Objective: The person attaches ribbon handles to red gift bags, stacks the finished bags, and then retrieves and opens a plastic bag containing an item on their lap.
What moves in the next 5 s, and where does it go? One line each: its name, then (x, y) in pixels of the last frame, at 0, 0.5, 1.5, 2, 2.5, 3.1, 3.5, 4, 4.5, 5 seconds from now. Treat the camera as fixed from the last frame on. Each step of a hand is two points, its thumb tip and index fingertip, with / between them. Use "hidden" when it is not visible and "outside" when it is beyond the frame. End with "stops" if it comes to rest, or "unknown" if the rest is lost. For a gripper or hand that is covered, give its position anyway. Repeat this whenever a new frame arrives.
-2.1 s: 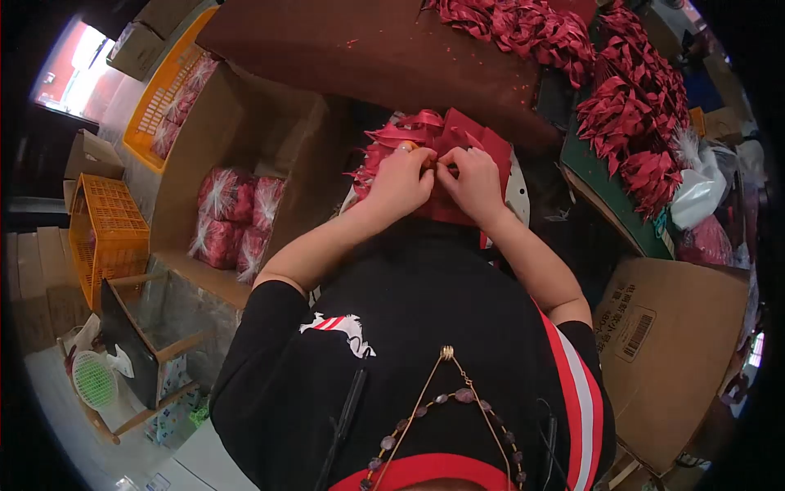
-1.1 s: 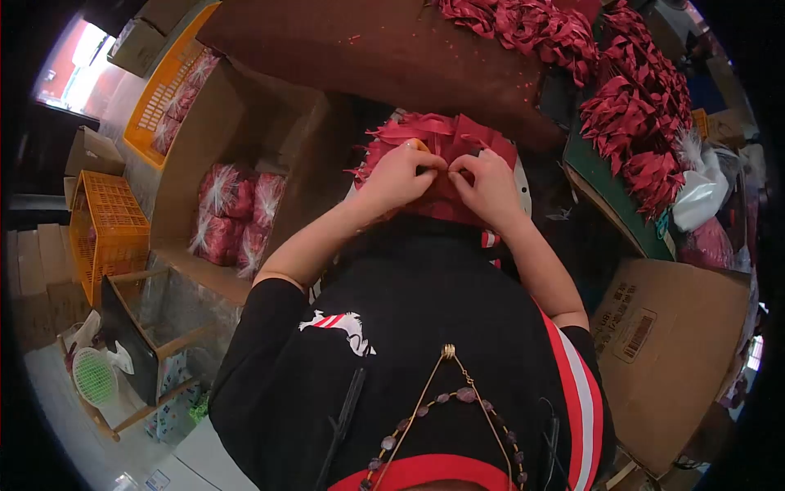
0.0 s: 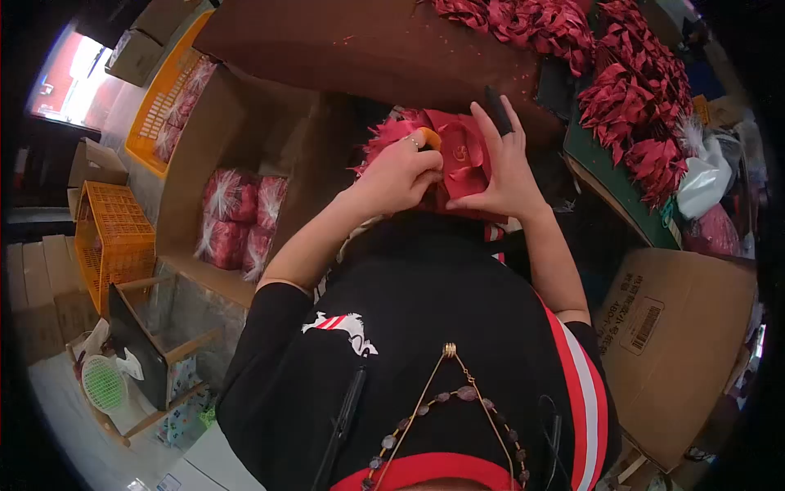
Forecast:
stack of red gift bags with ribbon handles: (449, 157) (443, 163) (448, 165) (449, 168) (450, 172) (473, 101) (439, 35) (437, 12) outside outside
left hand: (432, 176)/(438, 166) (391, 166)/(391, 160) (421, 214)/(438, 183) (423, 223)/(436, 189) (427, 227)/(438, 192) (352, 108)/(344, 86) (467, 122)/(375, 43) (416, 37)/(404, 22) (385, 22)/(373, 4) (405, 27)/outside
right hand: (450, 198)/(469, 110) (455, 211)/(466, 123) (461, 163)/(461, 112) (458, 167)/(455, 112) (461, 170)/(455, 121) (506, 98)/(496, 85) (477, 51)/(446, 49) (460, 47)/(434, 43) outside outside

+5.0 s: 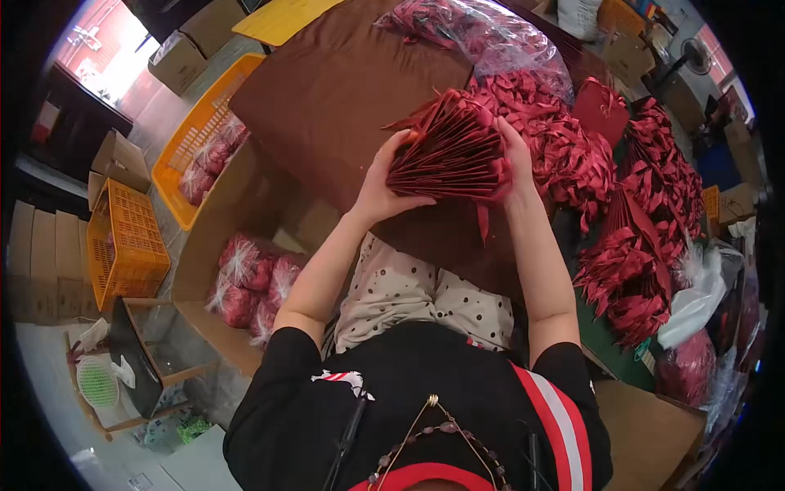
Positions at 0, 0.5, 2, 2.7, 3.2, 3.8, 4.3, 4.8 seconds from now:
stack of red gift bags with ribbon handles: (451, 152) (445, 141) (435, 146) (436, 151) (438, 154) (432, 147) (449, 157) (430, 144)
single red gift bag: hidden hidden hidden (487, 122) (452, 78) hidden hidden hidden
left hand: (429, 192)/(407, 132) (427, 184)/(390, 118) (421, 185)/(364, 116) (408, 178)/(387, 141) (410, 184)/(391, 147) (414, 169)/(377, 116) (441, 184)/(400, 134) (437, 180)/(398, 124)
right hand: (500, 117)/(480, 107) (498, 90)/(483, 84) (482, 131)/(466, 127) (533, 107)/(520, 101) (504, 60)/(490, 54) (472, 103)/(452, 86) (492, 112)/(468, 101) (407, 172)/(412, 107)

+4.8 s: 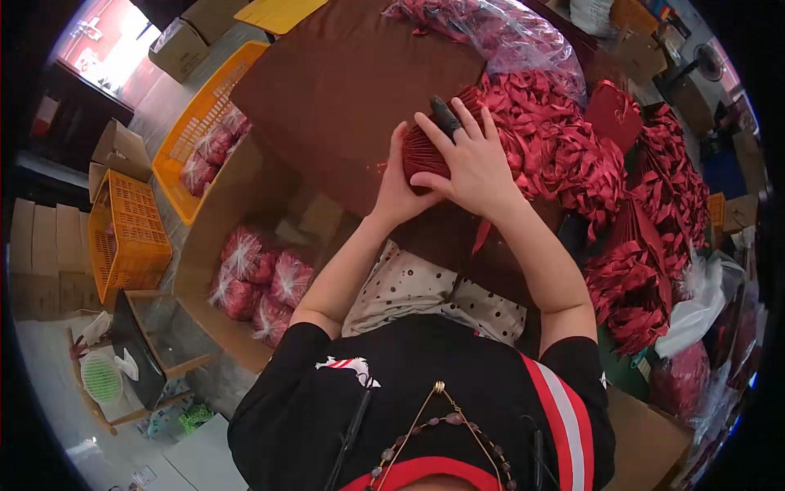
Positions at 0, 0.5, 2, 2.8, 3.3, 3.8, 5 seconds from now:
stack of red gift bags with ribbon handles: (442, 150) (463, 153) (425, 148) (427, 122) (403, 132) (403, 124) (412, 116)
left hand: (447, 187)/(408, 127) (448, 187)/(418, 134) (402, 141)/(391, 122) (415, 71)/(421, 82) (407, 85)/(411, 61) (416, 73)/(418, 64) (388, 60)/(392, 56)
right hand: (417, 180)/(424, 111) (533, 106)/(493, 97) (519, 100)/(481, 98) (520, 240)/(515, 233) (470, 258)/(467, 249) (466, 259)/(464, 249) (443, 283)/(442, 271)

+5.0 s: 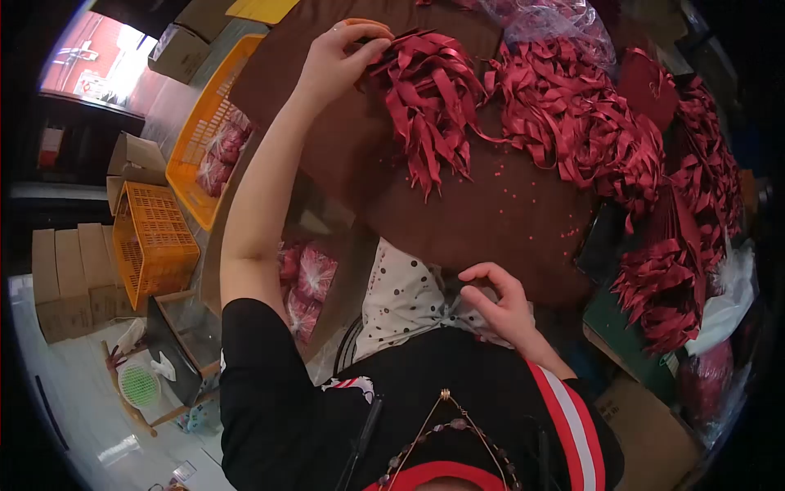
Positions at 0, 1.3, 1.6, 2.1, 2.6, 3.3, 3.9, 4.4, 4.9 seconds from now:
large blue water jug: hidden hidden hidden hidden hidden hidden (459, 301) (457, 281) (458, 274)
left hand: (383, 42)/(387, 36) (464, 301)/(474, 278) (460, 255)/(469, 234) (461, 266)/(465, 245) (469, 267)/(464, 250) (451, 286)/(448, 245) (463, 284)/(457, 244) (445, 278)/(447, 246) (449, 295)/(471, 269)
right hand: (465, 293)/(465, 279) (408, 399)/(413, 385) (450, 318)/(452, 309) (489, 151)/(500, 146) (425, 132)/(436, 129) (380, 171)/(391, 166) (459, 237)/(474, 234) (458, 289)/(461, 289) (724, 338)/(728, 330)

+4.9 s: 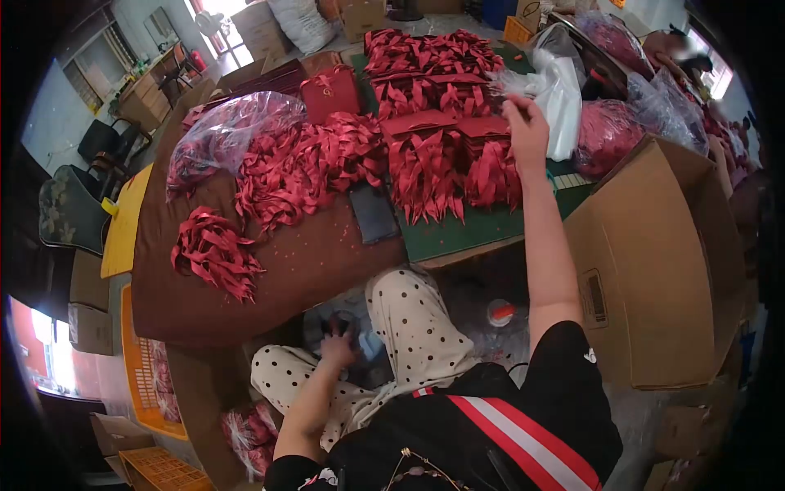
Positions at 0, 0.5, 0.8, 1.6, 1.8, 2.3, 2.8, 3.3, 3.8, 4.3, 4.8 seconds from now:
large blue water jug: (346, 334) (348, 334) (348, 335) (339, 344) (294, 412) stops
clear plastic bag: hidden (552, 108) (551, 110) (433, 3) (102, 254) (185, 379) (199, 388) (244, 385) (276, 384) (313, 366) (295, 355)
left hand: (355, 352)/(351, 322) (363, 374)/(361, 340) (362, 372)/(361, 339) (357, 347)/(349, 328) (337, 352)/(268, 299) (290, 431)/(230, 399) (244, 360)/(231, 341) (222, 399)/(224, 385) (260, 410)/(254, 391) (252, 357)/(222, 361) (220, 372)/(205, 355)
right hand: (507, 105)/(506, 96) (544, 141)/(553, 131) (551, 115)/(558, 116) outside (77, 198)/(61, 219) (165, 470)/(167, 478) (162, 450)/(156, 464) (245, 307)/(235, 296) (317, 350)/(315, 352) (374, 351)/(364, 346) (387, 313)/(390, 316)

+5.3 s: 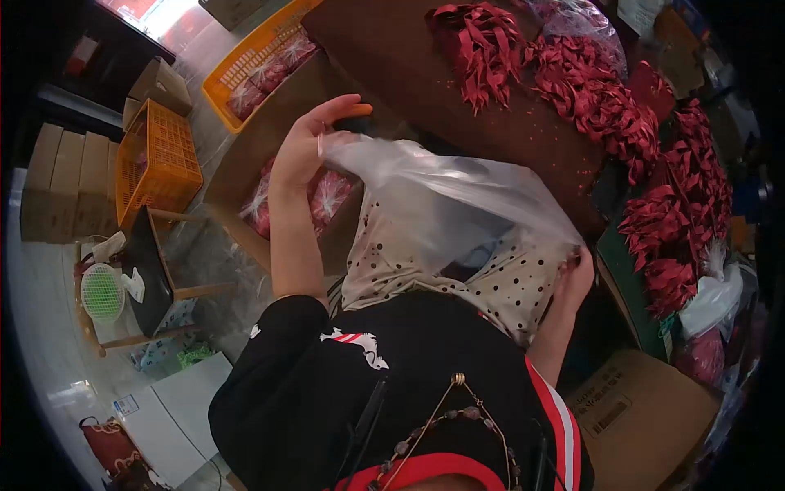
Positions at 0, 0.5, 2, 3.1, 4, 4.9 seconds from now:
clear plastic bag: (451, 194) (458, 180) (500, 215) (503, 223) (482, 216) (481, 218)
left hand: (350, 140)/(358, 103) (367, 133)/(364, 136) (473, 191)/(471, 190) (447, 214)/(447, 201) (434, 188)/(448, 183) (431, 166)/(435, 179)
right hand: (580, 247)/(576, 246) (573, 247)/(600, 238) (463, 218)/(472, 222) (565, 228)/(549, 212) (516, 236)/(527, 214) (528, 236)/(524, 229)

